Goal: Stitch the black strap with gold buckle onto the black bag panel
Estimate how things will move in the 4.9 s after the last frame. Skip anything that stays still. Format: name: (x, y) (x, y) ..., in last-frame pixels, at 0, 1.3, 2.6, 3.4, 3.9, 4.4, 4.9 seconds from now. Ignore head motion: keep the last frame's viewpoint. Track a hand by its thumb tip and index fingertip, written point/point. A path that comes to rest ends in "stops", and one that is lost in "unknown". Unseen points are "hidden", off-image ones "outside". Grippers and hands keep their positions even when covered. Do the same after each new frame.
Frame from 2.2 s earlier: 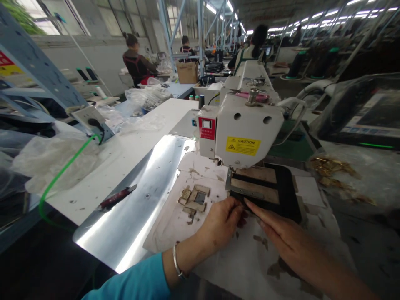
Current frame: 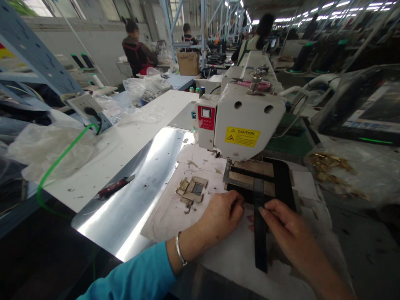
black strap: (260, 225) (257, 220) (281, 224) hidden hidden (271, 228) (272, 211)
left hand: (236, 202)/(241, 208) (264, 200)/(257, 210) (269, 225)/(252, 236) unknown
right hand: (258, 207)/(262, 215) (264, 197)/(270, 212) (315, 208)/(309, 218) (321, 179)/(310, 175) outside (326, 182)/(318, 178) (328, 169)/(321, 169)

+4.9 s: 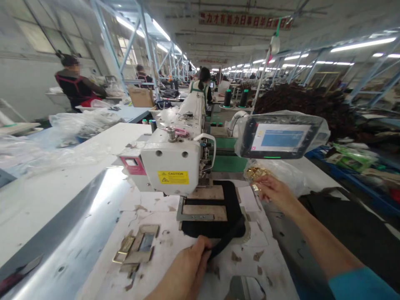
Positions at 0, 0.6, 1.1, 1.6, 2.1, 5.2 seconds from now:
black strap: (224, 242) (215, 227) (217, 229) (218, 233) (218, 235) (209, 202)
gold buckle: (256, 189) (242, 213) (240, 216) (238, 214) (237, 219) (223, 203)
left hand: (206, 252)/(210, 258) (203, 236)/(208, 238) (206, 238)/(208, 240) (206, 241)/(211, 244) (207, 241)/(213, 242) (208, 223)/(198, 202)
right hand: (256, 184)/(254, 184) (242, 211)/(246, 213) (239, 215)/(239, 217) (238, 218)/(237, 220) (239, 222)/(232, 216) (216, 197)/(220, 205)

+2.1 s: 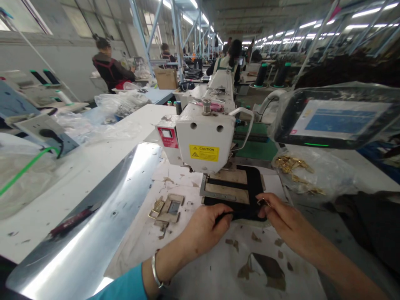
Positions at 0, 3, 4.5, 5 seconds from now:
black strap: (241, 213) (231, 184) (242, 185) (240, 186)
gold buckle: (262, 203) (246, 187) (249, 185) (253, 185)
left hand: (230, 216)/(235, 219) (230, 202)/(220, 182) (243, 203)/(242, 183) (242, 203)/(241, 183)
right hand: (265, 206)/(256, 200) (239, 180)/(242, 189) (245, 182)/(251, 187) (245, 185)/(253, 190)

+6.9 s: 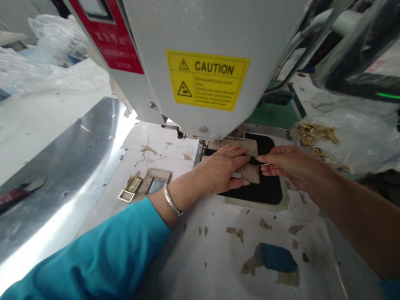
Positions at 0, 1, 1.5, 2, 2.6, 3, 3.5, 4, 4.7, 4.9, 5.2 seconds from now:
black strap: (250, 160) (252, 161) (253, 161) (254, 159) (256, 159) (255, 160) (245, 156) (239, 158) (236, 157) stops
gold buckle: (263, 163) (263, 163) (261, 163) (261, 160) (271, 164) hidden hidden hidden hidden hidden hidden
left hand: (247, 184)/(250, 159) (250, 183)/(252, 160) (250, 184)/(255, 163) (264, 182)/(260, 164) (263, 184)/(259, 161) (265, 183)/(261, 162) (264, 186)/(257, 162) (233, 178)/(218, 155) (222, 176)/(207, 157) (221, 177)/(207, 159) (219, 176)/(204, 159)

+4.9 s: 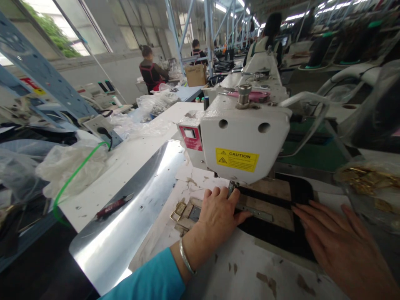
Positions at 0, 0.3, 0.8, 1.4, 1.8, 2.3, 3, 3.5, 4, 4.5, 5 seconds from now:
black strap: (265, 197) (264, 197) (249, 192) (238, 183) (226, 184) (221, 179) (239, 185) (249, 188) (260, 191) (264, 193) (264, 193)
black bag panel: (273, 210) (271, 210) (256, 204) (242, 199) (229, 198) (224, 192) (244, 198) (255, 200) (267, 203) (273, 208) (273, 208)
left hand: (251, 215)/(237, 195) (249, 214)/(236, 194) (236, 207)/(224, 191) (220, 202)/(211, 186) (211, 197)/(203, 183) (207, 191)/(200, 179) (222, 197)/(213, 183) (228, 201)/(224, 186) (236, 212)/(232, 196) (235, 223)/(231, 215) (226, 227)/(232, 221)
right hand: (310, 230)/(294, 211) (306, 230)/(292, 209) (285, 218)/(275, 202) (262, 209)/(256, 196) (249, 205)/(245, 193) (248, 201)/(240, 187) (269, 207)/(260, 193) (284, 213)/(274, 198) (303, 220)/(291, 203) (307, 222)/(295, 205) (324, 213)/(326, 204)

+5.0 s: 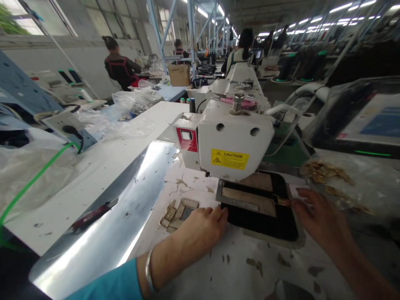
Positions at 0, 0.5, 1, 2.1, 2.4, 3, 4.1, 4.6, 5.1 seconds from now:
black strap: (250, 190) (274, 254) (274, 272) (273, 270) (274, 273) (274, 276) (274, 272) (279, 281) outside
gold buckle: (283, 202) (276, 219) (277, 225) (276, 225) (276, 225) (275, 224) (275, 224) (270, 227) (289, 267)
black bag panel: (258, 203) (272, 260) (276, 276) (276, 270) (278, 271) (279, 273) (282, 275) (288, 289) outside
left hand: (218, 223)/(223, 217) outside outside outside outside outside outside outside outside/(272, 261)
right hand: (294, 201)/(295, 193) (333, 253)/(331, 266) (303, 266)/(283, 242) outside outside outside outside unknown

